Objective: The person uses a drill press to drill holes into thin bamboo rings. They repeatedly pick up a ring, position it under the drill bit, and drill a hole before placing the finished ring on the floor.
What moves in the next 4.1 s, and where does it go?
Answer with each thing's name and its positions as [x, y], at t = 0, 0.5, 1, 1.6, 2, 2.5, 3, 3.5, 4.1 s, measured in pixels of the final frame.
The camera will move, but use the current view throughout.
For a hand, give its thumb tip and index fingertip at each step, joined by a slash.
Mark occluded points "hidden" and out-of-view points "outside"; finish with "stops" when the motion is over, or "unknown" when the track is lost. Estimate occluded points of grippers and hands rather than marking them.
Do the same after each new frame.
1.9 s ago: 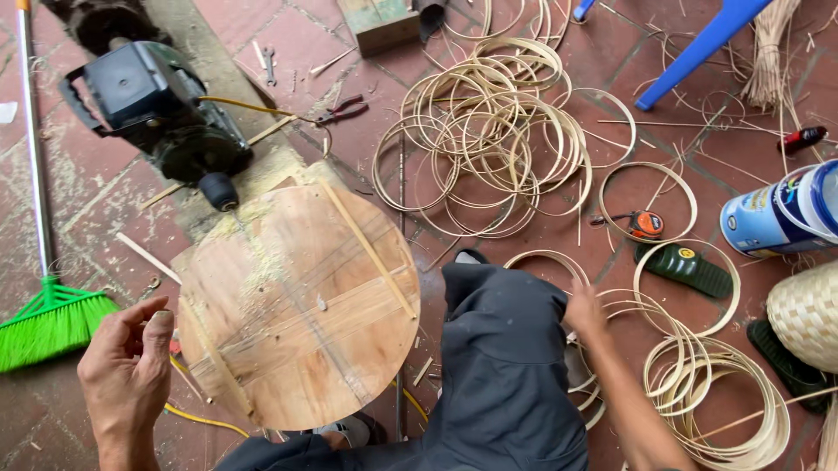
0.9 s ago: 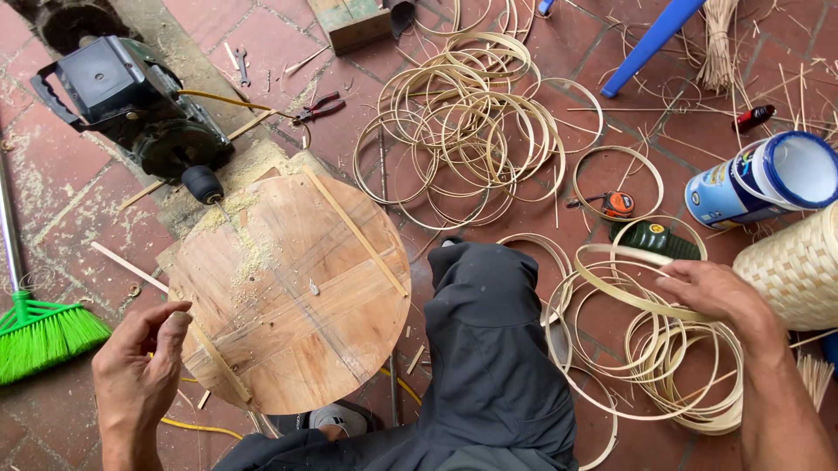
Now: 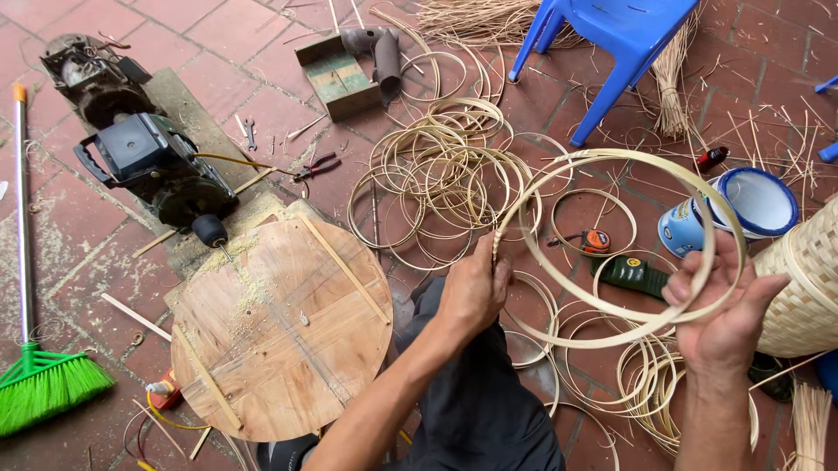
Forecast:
thin bamboo ring: [610, 249] [457, 305] [303, 299] [309, 303] [305, 305] [305, 303] [305, 302] [304, 301] [313, 304]
thin bamboo ring: [631, 238] [578, 340] hidden hidden hidden hidden hidden hidden hidden
left hand: [511, 259]/[496, 225] [377, 288]/[372, 246] [226, 296]/[205, 282] [252, 259]/[234, 268] [243, 262]/[234, 265] [241, 260]/[229, 265] [244, 258]/[233, 263] [236, 255]/[226, 262] [239, 272]/[229, 279]
right hand: [760, 276]/[706, 245] [569, 241]/[560, 212] [308, 228]/[303, 221] [326, 232]/[325, 225] [328, 235]/[324, 225] [287, 233]/[299, 228] [287, 232]/[299, 228] [310, 233]/[313, 218] [300, 244]/[295, 227]

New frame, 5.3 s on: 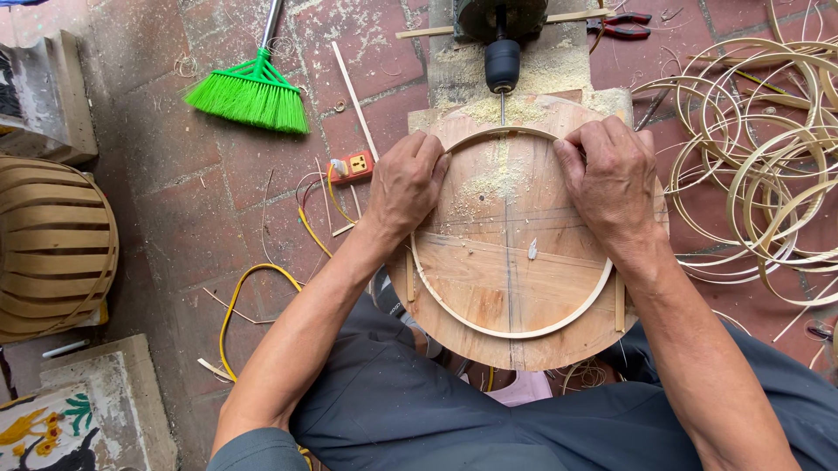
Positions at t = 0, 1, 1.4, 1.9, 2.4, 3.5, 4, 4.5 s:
left hand: [448, 157]/[434, 156] [449, 154]/[435, 156] [446, 151]/[434, 150] [485, 162]/[466, 139] [455, 157]/[439, 157] stops
right hand: [554, 147]/[572, 150] [559, 139]/[577, 144] [559, 146]/[580, 139] [578, 159]/[588, 150] [577, 150]/[586, 144] [568, 142]/[584, 148] stops

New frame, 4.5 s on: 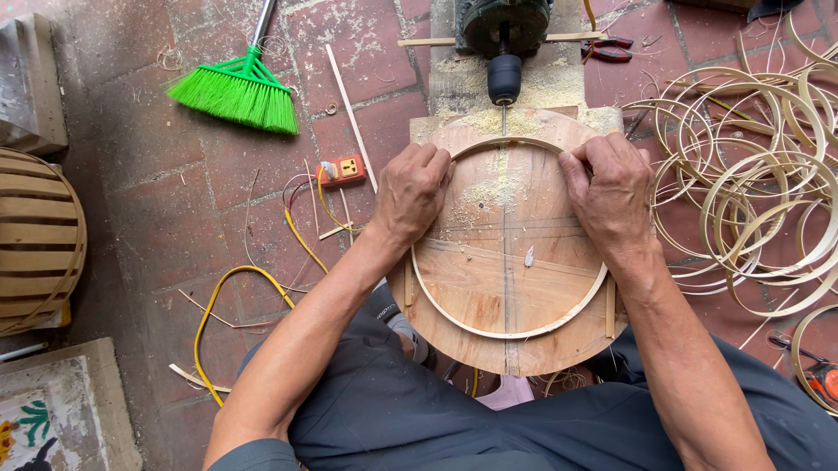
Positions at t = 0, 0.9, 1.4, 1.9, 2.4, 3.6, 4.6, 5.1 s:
thin bamboo ring: [508, 238] [507, 225] [538, 256] [515, 238] [507, 237] [507, 237] [716, 319] [731, 336]
left hand: [450, 163]/[441, 166] [453, 154]/[442, 157] [451, 173]/[429, 168] [473, 159]/[454, 152] [463, 161]/[447, 154] [457, 156]/[441, 155] [713, 457]/[752, 396] outside
right hand: [561, 158]/[577, 166] [561, 147]/[575, 155] [609, 208]/[617, 185] [588, 186]/[595, 175] [583, 186]/[594, 189] [582, 175]/[592, 180] outside [827, 278]/outside

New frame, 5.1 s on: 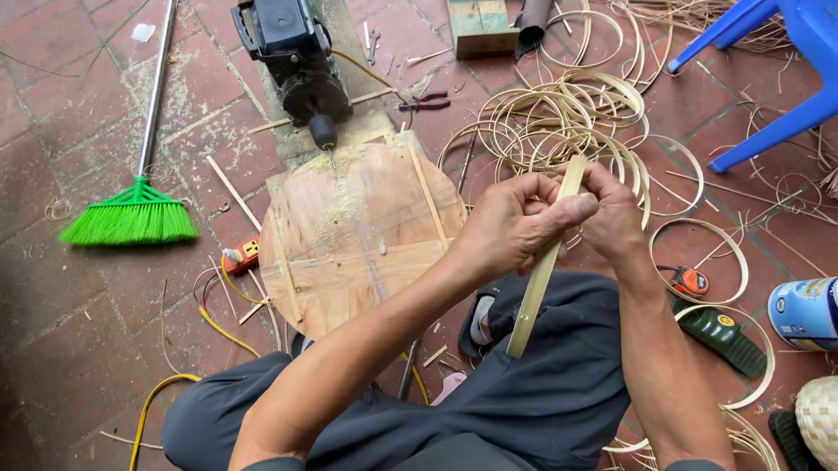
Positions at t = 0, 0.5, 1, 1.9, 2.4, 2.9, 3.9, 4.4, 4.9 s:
thin bamboo ring: [547, 255] [580, 176] [620, 210] hidden hidden hidden hidden hidden hidden
thin bamboo ring: hidden hidden [570, 337] [670, 237] [654, 266] [654, 266] hidden hidden hidden
thin bamboo ring: hidden hidden hidden hidden hidden [554, 391] [640, 265] [640, 270] hidden
thin bamboo ring: hidden hidden [567, 337] [567, 337] [567, 337] [567, 337] [567, 337] [567, 337] [487, 293]
left hand: [583, 204]/[561, 218] [449, 225]/[429, 160] [279, 256]/[278, 243] [382, 253]/[385, 219] [271, 281]/[278, 265] [312, 296]/[319, 284] [268, 284]/[277, 281] [302, 282]/[309, 273] [263, 186]/[267, 146]
right hand: [564, 191]/[563, 174] [667, 191]/[672, 184] [607, 325]/[624, 317] [816, 173]/outside [579, 336]/[599, 326] [571, 363]/[571, 356] [608, 273]/[624, 269] [563, 276]/[563, 298] unknown

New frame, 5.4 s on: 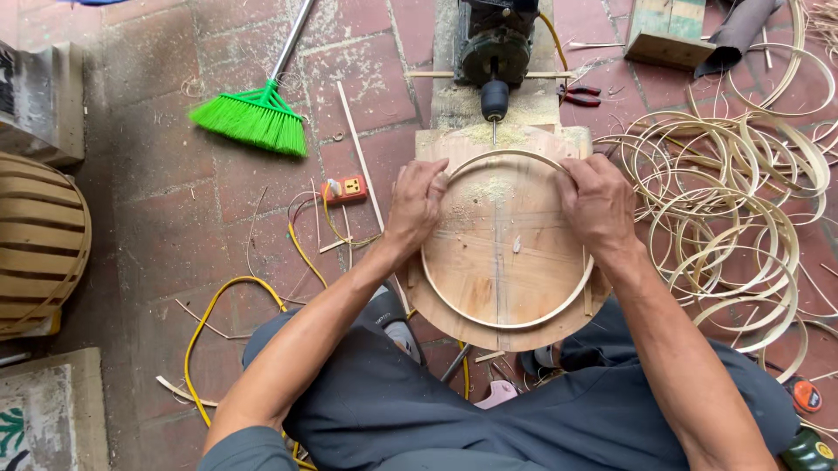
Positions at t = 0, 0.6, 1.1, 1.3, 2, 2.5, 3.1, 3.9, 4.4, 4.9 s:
thin bamboo ring: [507, 239] [498, 246] [499, 242] [498, 243] [498, 245] [498, 259] [504, 239] [498, 248] stops
left hand: [440, 173]/[443, 160] [468, 169]/[460, 165] [475, 163]/[466, 157] [476, 161]/[466, 157] [475, 161]/[464, 158] [468, 172]/[459, 171] [457, 166]/[439, 170] [461, 171]/[447, 168] stops
right hand: [556, 175]/[560, 163] [557, 180]/[561, 180] [546, 171]/[557, 173] [545, 170]/[557, 174] [545, 170]/[556, 173] [552, 191]/[569, 180] [549, 186]/[556, 175] [544, 179]/[557, 180] stops

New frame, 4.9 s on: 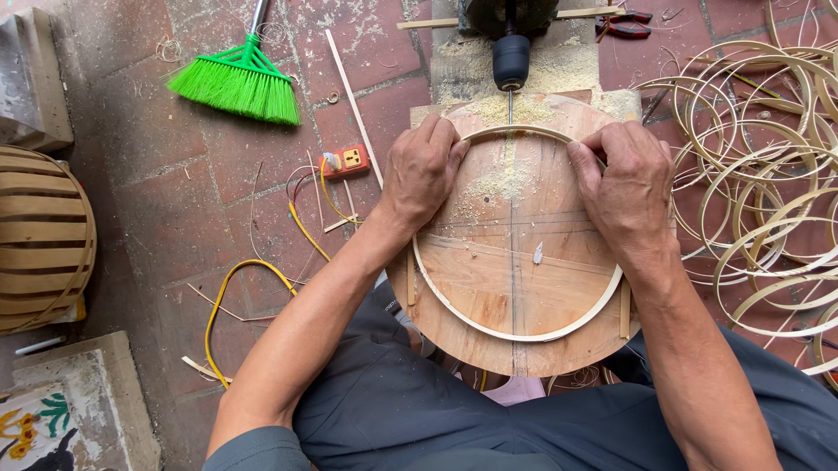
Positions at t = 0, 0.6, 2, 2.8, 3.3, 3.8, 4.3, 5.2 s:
thin bamboo ring: [516, 233] [516, 233] [519, 234] [515, 232] [516, 232] [518, 223] [532, 257] [518, 227]
left hand: [467, 145]/[451, 143] [468, 143]/[448, 144] [470, 149]/[453, 147] [465, 147]/[450, 146] [467, 146]/[451, 145] [467, 140]/[450, 144] [474, 179]/[444, 160] [459, 152]/[443, 150]
right hand: [572, 146]/[589, 157] [573, 148]/[590, 156] [595, 161]/[601, 144] [592, 153]/[605, 158] [591, 150]/[605, 155] [587, 146]/[602, 151] [603, 192]/[612, 174] [589, 158]/[601, 160]

